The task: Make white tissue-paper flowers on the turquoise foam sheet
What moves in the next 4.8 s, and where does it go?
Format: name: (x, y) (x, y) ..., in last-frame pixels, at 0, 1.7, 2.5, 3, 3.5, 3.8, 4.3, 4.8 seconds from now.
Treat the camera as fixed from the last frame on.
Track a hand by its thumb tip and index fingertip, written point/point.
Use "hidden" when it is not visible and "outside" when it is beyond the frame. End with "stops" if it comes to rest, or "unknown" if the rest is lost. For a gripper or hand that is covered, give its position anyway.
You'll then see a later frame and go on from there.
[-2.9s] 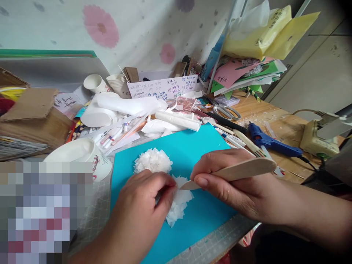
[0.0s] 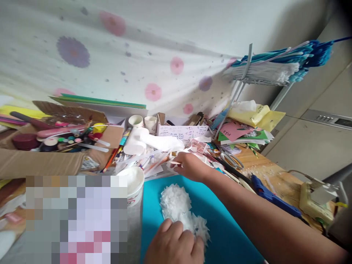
pointed wooden craft stick: hidden (216, 189) (247, 179) (218, 224) (238, 201) (233, 215) (235, 240) (253, 209)
stack of white tissue squares: (174, 158) (199, 190) stops
white tissue square: hidden hidden (218, 182) (201, 221) (198, 225) (198, 224) hidden hidden
right hand: (175, 169)/(171, 170) (216, 193)/(199, 185) (221, 186)/(225, 190) (208, 223)/(203, 218) (219, 204)/(220, 214) (212, 219)/(213, 228) (232, 247)/(220, 248) (225, 195)/(223, 200)

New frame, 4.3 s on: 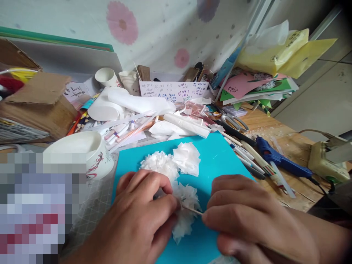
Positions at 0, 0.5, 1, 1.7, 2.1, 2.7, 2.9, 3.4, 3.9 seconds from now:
pointed wooden craft stick: (231, 230) (266, 181) (189, 161) (232, 216) (275, 174) (224, 206) (228, 194) (283, 189) (251, 190)
white tissue square: hidden hidden hidden (185, 196) (186, 196) (178, 194) stops
left hand: (170, 207)/(176, 214) (169, 209)/(183, 211) (165, 208)/(182, 217) (166, 209)/(171, 225) (167, 211)/(173, 222) (166, 215)/(176, 224) (167, 199)/(176, 196) (167, 181)/(166, 190) (164, 188)/(162, 202)
right hand: (226, 252)/(205, 237) (222, 162)/(217, 169) (191, 158)/(186, 159) (204, 202)/(190, 194) (253, 185)/(224, 186) (183, 214)/(193, 212) (190, 207)/(197, 210) (244, 199)/(230, 205) (213, 196)/(208, 202)

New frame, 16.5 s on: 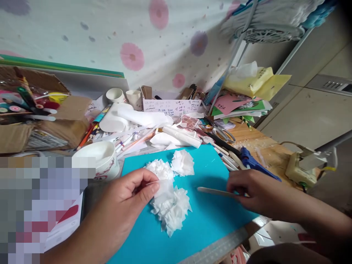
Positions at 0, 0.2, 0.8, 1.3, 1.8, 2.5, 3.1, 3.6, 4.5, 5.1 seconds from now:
pointed wooden craft stick: (223, 193) (223, 192) (225, 185) (217, 194) (216, 208) (223, 197) (226, 204) (232, 184) (220, 193) (215, 203)
white tissue square: (164, 188) (166, 191) (176, 199) (176, 200) (165, 188) (167, 190) (173, 194) (173, 201) (179, 199) (170, 203)
left hand: (160, 181)/(157, 190) (161, 185)/(159, 192) (169, 198)/(165, 206) (169, 196)/(173, 202) (160, 184)/(163, 186) (159, 189)/(161, 195) (162, 191)/(166, 200) (167, 198)/(167, 206) (168, 201)/(168, 208) (162, 206)/(164, 206)

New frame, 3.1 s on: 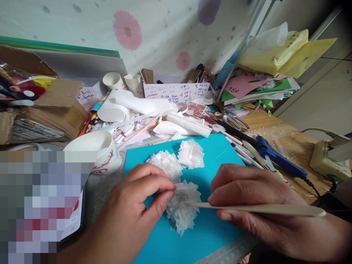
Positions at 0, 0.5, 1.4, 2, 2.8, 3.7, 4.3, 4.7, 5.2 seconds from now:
pointed wooden craft stick: (253, 208) (264, 183) (246, 194) (238, 206) (246, 210) (206, 145) (205, 171) (200, 160) (264, 156)
white tissue square: (180, 190) (181, 197) (187, 194) (177, 198) hidden hidden hidden hidden hidden
white tissue square: hidden hidden hidden hidden hidden hidden (181, 182) (171, 179) (181, 192)
left hand: (167, 187)/(173, 196) (174, 195)/(175, 203) (175, 196)/(176, 204) (168, 201)/(171, 202) (167, 204)/(170, 218) (159, 182)/(158, 188) (170, 184)/(172, 177) (164, 177)/(164, 182) (176, 184)/(176, 191)
right hand: (220, 214)/(209, 213) (230, 199)/(222, 198) (215, 202)/(210, 208) (210, 207)/(203, 216) (219, 211)/(209, 209) (206, 154)/(210, 157) (189, 194)/(200, 198) (191, 164)/(186, 170) (241, 166)/(229, 181)

